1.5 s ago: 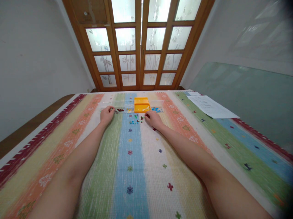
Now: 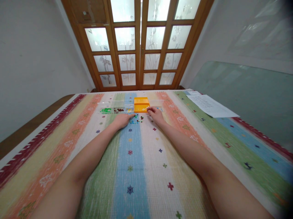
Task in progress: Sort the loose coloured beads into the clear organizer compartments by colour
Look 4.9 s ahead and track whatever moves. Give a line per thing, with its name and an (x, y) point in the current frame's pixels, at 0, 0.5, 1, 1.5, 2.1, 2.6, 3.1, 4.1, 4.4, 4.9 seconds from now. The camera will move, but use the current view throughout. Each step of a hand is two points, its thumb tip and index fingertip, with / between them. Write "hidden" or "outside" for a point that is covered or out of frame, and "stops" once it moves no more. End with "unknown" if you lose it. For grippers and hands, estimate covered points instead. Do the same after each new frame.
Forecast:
small green bead: hidden (130, 116) (124, 112) (109, 108) (107, 108) hidden hidden hidden hidden hidden
small blue bead: hidden hidden (137, 120) (142, 117) (151, 109) (158, 107) hidden hidden hidden hidden
left hand: (131, 119)/(135, 115) (129, 119)/(131, 118) (124, 113)/(126, 113) (108, 108)/(110, 108) (107, 108)/(108, 108) (128, 118)/(130, 117) (134, 123)/(134, 121) (130, 118)/(132, 118) stops
right hand: (149, 111)/(147, 110) (139, 122)/(137, 122) (139, 122)/(138, 123) (143, 118)/(143, 119) (152, 110)/(151, 110) (159, 106)/(157, 106) (145, 116)/(143, 116) (137, 122)/(132, 120) (139, 120)/(135, 119) (138, 124)/(135, 122)

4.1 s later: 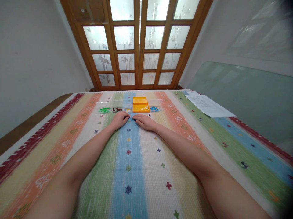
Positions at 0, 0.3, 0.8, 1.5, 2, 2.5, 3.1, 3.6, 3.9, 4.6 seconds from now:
small green bead: hidden hidden (130, 116) (109, 107) (107, 106) hidden hidden hidden hidden hidden
small dark brown bead: hidden hidden hidden hidden hidden hidden (136, 120) (131, 115) (118, 109) hidden
left hand: (129, 117)/(130, 118) (131, 120)/(132, 119) (130, 118)/(131, 118) (110, 108)/(110, 107) (107, 107)/(108, 106) (135, 122)/(136, 122) (137, 124)/(137, 122) (131, 117)/(131, 117) (118, 109)/(118, 109) (129, 119)/(130, 118)
right hand: (136, 122)/(131, 119) (137, 119)/(133, 119) (137, 123)/(134, 121) (137, 123)/(136, 124) (137, 123)/(137, 123) (141, 116)/(140, 118) (141, 117)/(141, 119) (142, 116)/(142, 118) stops

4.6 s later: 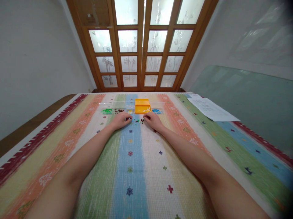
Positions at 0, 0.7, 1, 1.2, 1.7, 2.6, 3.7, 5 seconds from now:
small green bead: hidden (136, 122) (132, 117) (123, 112) (107, 107) hidden hidden hidden
small blue bead: hidden hidden hidden hidden (144, 119) (144, 119) (155, 111) hidden
left hand: (131, 120)/(132, 120) (135, 125)/(135, 125) (132, 119)/(132, 119) (122, 113)/(122, 113) (107, 108)/(107, 108) (109, 113)/(111, 112) (111, 112)/(110, 112) (132, 120)/(135, 120)
right hand: (146, 118)/(144, 119) (144, 122)/(144, 123) (144, 121)/(144, 122) (144, 120)/(144, 121) (144, 120)/(145, 121) (144, 119)/(145, 120) (157, 111)/(156, 111) (139, 123)/(137, 123)

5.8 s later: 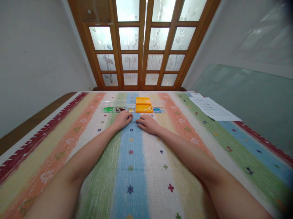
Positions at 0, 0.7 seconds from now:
small green bead: (132, 116) (110, 107)
left hand: (132, 118)/(133, 118) (110, 109)/(110, 108)

